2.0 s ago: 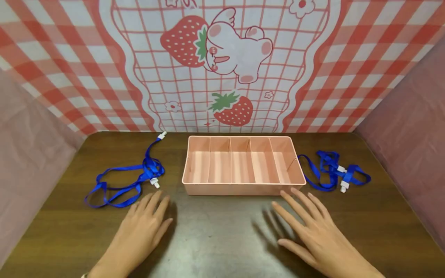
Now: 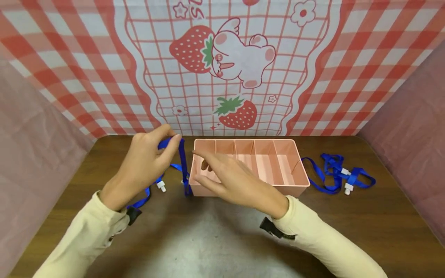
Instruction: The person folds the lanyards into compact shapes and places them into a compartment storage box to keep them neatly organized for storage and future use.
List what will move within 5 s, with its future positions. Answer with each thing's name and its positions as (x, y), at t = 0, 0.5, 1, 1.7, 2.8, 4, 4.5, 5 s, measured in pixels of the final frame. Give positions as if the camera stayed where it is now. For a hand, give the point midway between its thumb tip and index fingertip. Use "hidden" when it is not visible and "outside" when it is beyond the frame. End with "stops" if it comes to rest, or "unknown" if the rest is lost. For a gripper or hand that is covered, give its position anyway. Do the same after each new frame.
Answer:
blue lanyard with white clip: (182, 158) (183, 151) (195, 131) (200, 149) (231, 201) (241, 181) (245, 174) (252, 170)
left hand: (184, 139) (183, 125) (125, 120) (130, 138) (249, 166) (217, 150) (209, 146) (205, 143)
right hand: (198, 165) (185, 178) (215, 140) (243, 133) (232, 150) (237, 174) (248, 159) (256, 160)

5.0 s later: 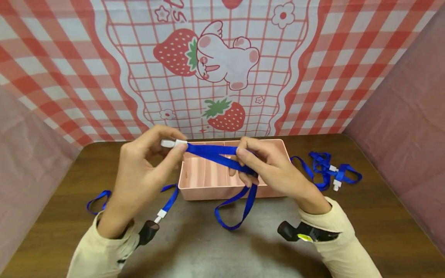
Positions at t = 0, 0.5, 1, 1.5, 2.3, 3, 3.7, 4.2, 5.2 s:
blue lanyard with white clip: (236, 168) (236, 166) (238, 181) (230, 186) (231, 189) (229, 215) (225, 219) (232, 214) (229, 195)
pink compartment storage box: (236, 170) (236, 170) (236, 170) (236, 170) (236, 170) (237, 171) (216, 170) (230, 172) (241, 173)
left hand: (189, 144) (185, 142) (174, 154) (165, 160) (152, 162) (206, 180) (214, 177) (209, 178) (214, 186)
right hand: (242, 159) (245, 170) (268, 194) (290, 207) (309, 210) (293, 191) (221, 184) (248, 184) (240, 204)

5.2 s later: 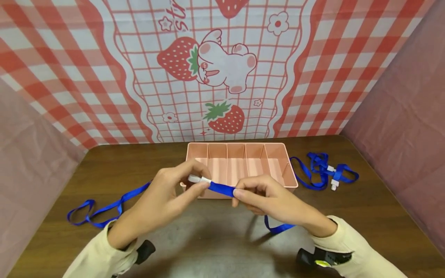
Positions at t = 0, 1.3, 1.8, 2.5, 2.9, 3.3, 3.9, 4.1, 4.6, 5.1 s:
blue lanyard with white clip: (228, 191) (225, 197) (215, 212) (214, 216) (219, 206) (222, 201) (228, 211) (231, 221) (239, 224) (243, 227)
left hand: (214, 182) (152, 187) (130, 206) unknown
right hand: (239, 199) (297, 205) (315, 209) (327, 208) (329, 209) (327, 209) (328, 208) (325, 211) (319, 212) (303, 213)

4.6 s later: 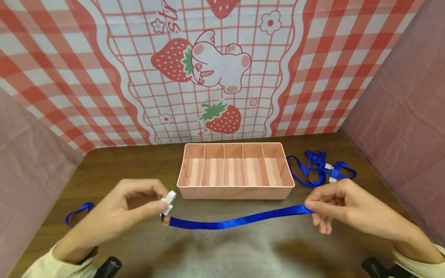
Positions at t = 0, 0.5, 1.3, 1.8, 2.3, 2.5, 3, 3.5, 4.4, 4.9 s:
blue lanyard with white clip: (233, 223) (236, 226) (242, 231) (241, 220) (234, 218) (234, 214) (236, 209) (239, 213) (239, 215) (237, 219)
left hand: (172, 206) (202, 212) (252, 227) (252, 222) (251, 214) (253, 209) (247, 216) (241, 218) (211, 218) (198, 224)
right hand: (314, 210) (297, 211) (261, 217) (254, 213) (253, 215) (254, 205) (257, 204) (258, 211) (281, 212) (285, 212)

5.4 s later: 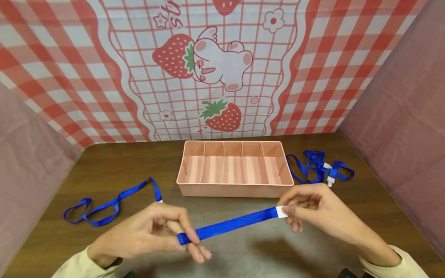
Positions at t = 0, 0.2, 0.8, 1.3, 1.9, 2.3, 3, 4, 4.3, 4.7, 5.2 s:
blue lanyard with white clip: (233, 224) (235, 228) (239, 233) (240, 224) (237, 212) (234, 209) (237, 210) (242, 220) (247, 224) (247, 244) (240, 250)
left hand: (195, 244) (199, 250) (215, 251) (232, 227) (240, 214) (238, 208) (243, 207) (228, 224) (236, 228) (236, 260) (239, 263)
right hand: (286, 208) (286, 209) (275, 222) (267, 219) (245, 212) (245, 208) (249, 207) (266, 218) (268, 221) (265, 234) (247, 245)

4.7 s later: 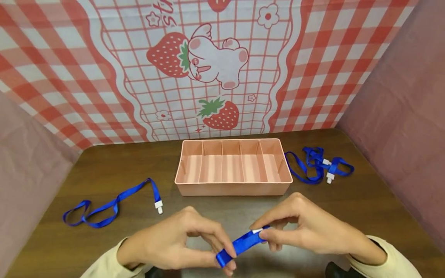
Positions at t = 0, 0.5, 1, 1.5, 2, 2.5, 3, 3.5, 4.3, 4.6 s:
blue lanyard with white clip: (243, 244) (236, 250) (228, 217) (239, 210) (245, 208) (274, 165) (274, 170) (273, 176) stops
left hand: (232, 260) (236, 263) (237, 209) (245, 211) (245, 209) (216, 189) (217, 195) (214, 192) (168, 201) (169, 207)
right hand: (262, 232) (244, 244) (237, 215) (247, 212) (259, 205) (281, 165) (278, 175) (278, 177) (257, 214) (250, 222)

